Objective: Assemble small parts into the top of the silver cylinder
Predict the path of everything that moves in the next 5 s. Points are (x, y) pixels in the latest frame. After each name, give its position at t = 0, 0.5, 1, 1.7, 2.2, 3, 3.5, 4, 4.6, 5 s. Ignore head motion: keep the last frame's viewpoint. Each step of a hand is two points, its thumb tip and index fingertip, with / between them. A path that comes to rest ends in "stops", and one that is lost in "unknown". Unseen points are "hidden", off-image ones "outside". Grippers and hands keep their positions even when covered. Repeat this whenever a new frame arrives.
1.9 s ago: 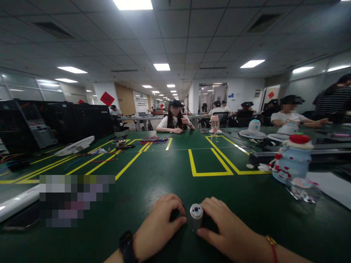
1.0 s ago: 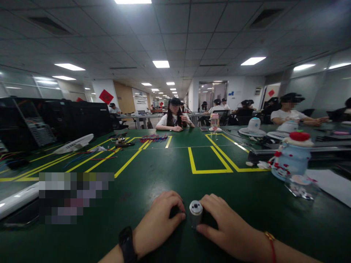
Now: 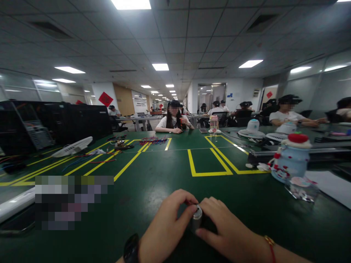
left hand: (194, 205)/(198, 206) (194, 209)/(201, 211) (196, 208)/(199, 209) (187, 199)/(190, 198) (185, 224)/(189, 222) (188, 220)/(188, 218) (197, 210)/(205, 207) (196, 211)/(202, 209) (179, 235)/(181, 212) (192, 205)/(195, 203)

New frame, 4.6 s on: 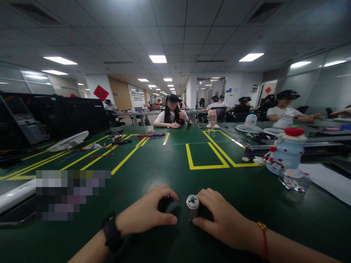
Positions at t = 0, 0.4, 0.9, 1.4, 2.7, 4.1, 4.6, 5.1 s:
left hand: (176, 223)/(179, 202) (190, 196)/(192, 194) (183, 190)/(185, 192) (182, 219)/(184, 209) (195, 198)/(196, 200) (184, 217)/(188, 216) (184, 215)/(186, 213) (182, 205)/(184, 204)

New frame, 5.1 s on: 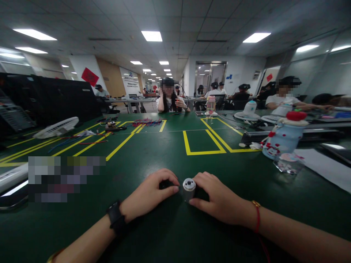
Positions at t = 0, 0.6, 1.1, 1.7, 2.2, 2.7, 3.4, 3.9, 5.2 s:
small metal ring-shaped part: hidden (190, 180) (190, 182) (190, 182) (190, 182) (186, 188) (180, 196) stops
left hand: (178, 187)/(180, 187) (187, 179)/(193, 178) (181, 181)/(192, 175) (175, 193)/(185, 184) (184, 181)/(184, 162) (190, 178)/(191, 181) (181, 197)/(182, 197) (181, 204)/(181, 193) (180, 198)/(181, 195)

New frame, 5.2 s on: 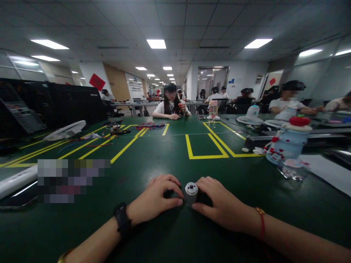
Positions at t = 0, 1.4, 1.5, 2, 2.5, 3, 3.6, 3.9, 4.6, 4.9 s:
small metal ring-shaped part: (183, 200) (191, 187) (191, 187) (191, 187) (191, 187) (191, 187) (182, 201) stops
left hand: (182, 202)/(183, 199) (177, 189)/(183, 191) (177, 190)/(183, 191) (177, 189)/(186, 181) (182, 181)/(189, 177) (188, 180)/(191, 181) (182, 203)/(186, 201) (179, 204)/(185, 195) (181, 213)/(182, 198) (178, 218)/(183, 195)

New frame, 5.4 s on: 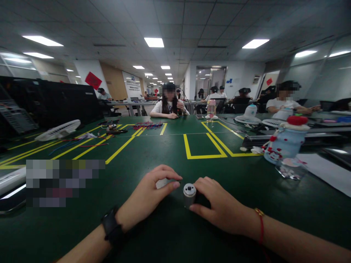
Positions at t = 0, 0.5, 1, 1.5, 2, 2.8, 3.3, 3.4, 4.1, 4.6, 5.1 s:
small metal ring-shaped part: (180, 182) (185, 185) (189, 188) (189, 188) (189, 188) (191, 186) (192, 185) (192, 185) (181, 202) stops
left hand: (179, 184)/(183, 182) (187, 187)/(198, 184) (175, 184)/(180, 186) (176, 197)/(182, 195) (183, 183)/(188, 183) (191, 187)/(194, 186) (193, 186)/(194, 186) (191, 184)/(193, 185) (181, 206)/(185, 197) (177, 224)/(180, 198) (181, 201)/(182, 199)

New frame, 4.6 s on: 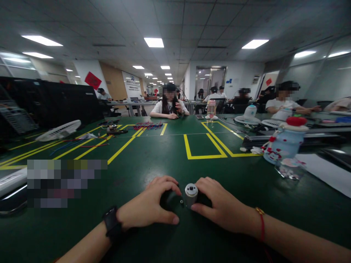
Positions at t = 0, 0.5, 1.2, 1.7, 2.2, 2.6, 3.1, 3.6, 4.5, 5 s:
small metal ring-shaped part: (182, 202) (181, 201) (192, 187) (190, 189) (190, 189) (192, 185) (179, 184) (180, 202) stops
left hand: (178, 223)/(181, 197) (182, 201)/(183, 199) (187, 185)/(195, 183) (171, 206)/(181, 198) (179, 197)/(187, 189) (190, 185)/(194, 186) (179, 181)/(182, 184) (179, 204)/(184, 199) (178, 208)/(184, 197) (170, 212)/(175, 180)

